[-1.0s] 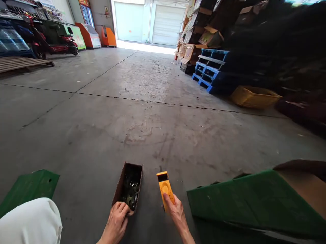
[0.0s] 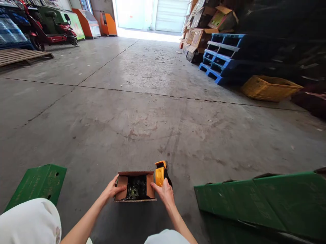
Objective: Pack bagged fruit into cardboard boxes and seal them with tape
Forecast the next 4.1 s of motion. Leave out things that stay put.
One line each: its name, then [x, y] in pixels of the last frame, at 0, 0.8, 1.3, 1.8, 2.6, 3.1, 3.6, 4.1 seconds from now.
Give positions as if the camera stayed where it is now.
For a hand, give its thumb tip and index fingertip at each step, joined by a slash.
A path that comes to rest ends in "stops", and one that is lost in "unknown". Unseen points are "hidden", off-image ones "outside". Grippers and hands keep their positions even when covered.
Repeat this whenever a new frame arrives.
yellow tape dispenser: [161, 174] [160, 178] [159, 174] [158, 171] [165, 193] [180, 175] [134, 179] [128, 188]
green cardboard fruit box: [135, 187] [134, 196] [135, 197] [137, 193] [143, 201] [144, 199] [127, 196] [127, 196]
left hand: [127, 184]/[124, 175] [124, 178]/[119, 175] [124, 191]/[121, 180] [130, 216]/[130, 192] [138, 195]/[140, 181] [138, 195]/[141, 182] [118, 168]/[124, 170] [118, 177]/[124, 179]

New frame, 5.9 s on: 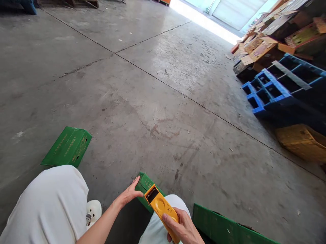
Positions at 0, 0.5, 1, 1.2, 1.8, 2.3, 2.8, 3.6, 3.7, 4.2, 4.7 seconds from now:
yellow tape dispenser: [161, 209] [163, 213] [163, 214] [169, 220] [176, 228] [183, 235] outside [183, 240] [183, 239] [181, 237] [180, 237]
green cardboard fruit box: [146, 190] [147, 192] [148, 195] [148, 195] [146, 196] [151, 202] [151, 201] [151, 203] stops
left hand: [138, 191]/[140, 176] [134, 202]/[149, 177] [133, 201]/[149, 178] [133, 201]/[148, 178] [132, 200]/[147, 180] [137, 210]/[156, 188] [140, 214]/[159, 198] [143, 218]/[161, 201] [142, 219]/[161, 201] [142, 218]/[161, 209] [143, 217]/[154, 188]
right hand: [161, 211]/[164, 219] [162, 214]/[168, 224] [162, 218]/[167, 224] [170, 226]/[175, 233] [178, 233]/[182, 241] [185, 242]/outside outside outside outside [183, 243]/outside outside

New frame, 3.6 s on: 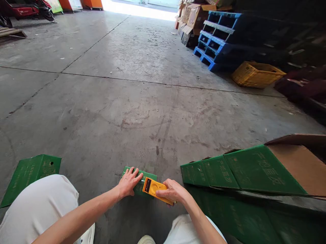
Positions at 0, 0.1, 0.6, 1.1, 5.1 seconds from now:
yellow tape dispenser: [157, 190] [157, 190] [156, 189] [156, 190] [158, 179]
green cardboard fruit box: [139, 182] [139, 182] [139, 183] [137, 184] [111, 179]
left hand: [131, 196]/[143, 175] [130, 197]/[143, 175] [132, 197]/[144, 180] [131, 195]/[133, 168] [137, 200]/[142, 195]
right hand: [158, 193]/[161, 196] [159, 193]/[161, 197] [157, 192]/[160, 196] [158, 194]/[161, 197] [159, 180]/[162, 184]

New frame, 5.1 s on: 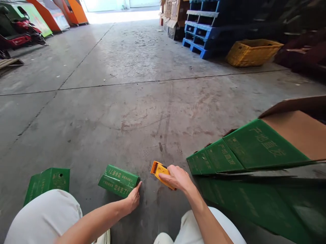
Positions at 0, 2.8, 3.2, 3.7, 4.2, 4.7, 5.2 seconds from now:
yellow tape dispenser: [162, 174] [185, 186] [199, 168] [175, 150] [155, 160] [153, 158] [154, 152]
green cardboard fruit box: [119, 182] [80, 182] stops
green cardboard fruit box: [278, 138] outside [194, 144] [143, 167] [133, 171] stops
left hand: [147, 199]/[152, 193] outside [192, 129]/[187, 131] [138, 178]/[141, 178] [127, 175]/[133, 170] [132, 170]/[138, 165] [126, 173]/[129, 175]
right hand: [162, 174]/[167, 178] [178, 173]/[180, 175] [194, 153]/[190, 162] [172, 151]/[174, 158] [155, 171]/[156, 170] [151, 170]/[154, 166] [151, 164]/[155, 163]

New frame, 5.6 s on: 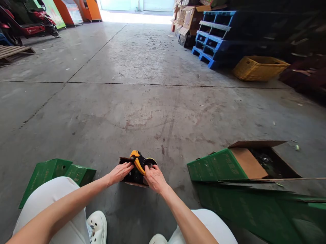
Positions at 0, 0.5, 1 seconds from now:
yellow tape dispenser: [142, 163] [146, 159] [149, 156]
left hand: [127, 172]/[136, 167] [126, 174]/[124, 177] [137, 170]/[139, 170]
right hand: [145, 176]/[144, 170] [147, 172]/[147, 164] [149, 170]/[149, 165]

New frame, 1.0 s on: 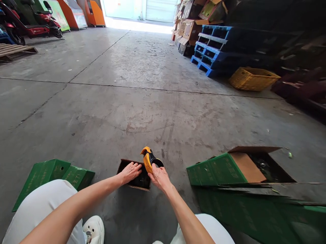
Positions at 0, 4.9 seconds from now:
yellow tape dispenser: [150, 160] [135, 173]

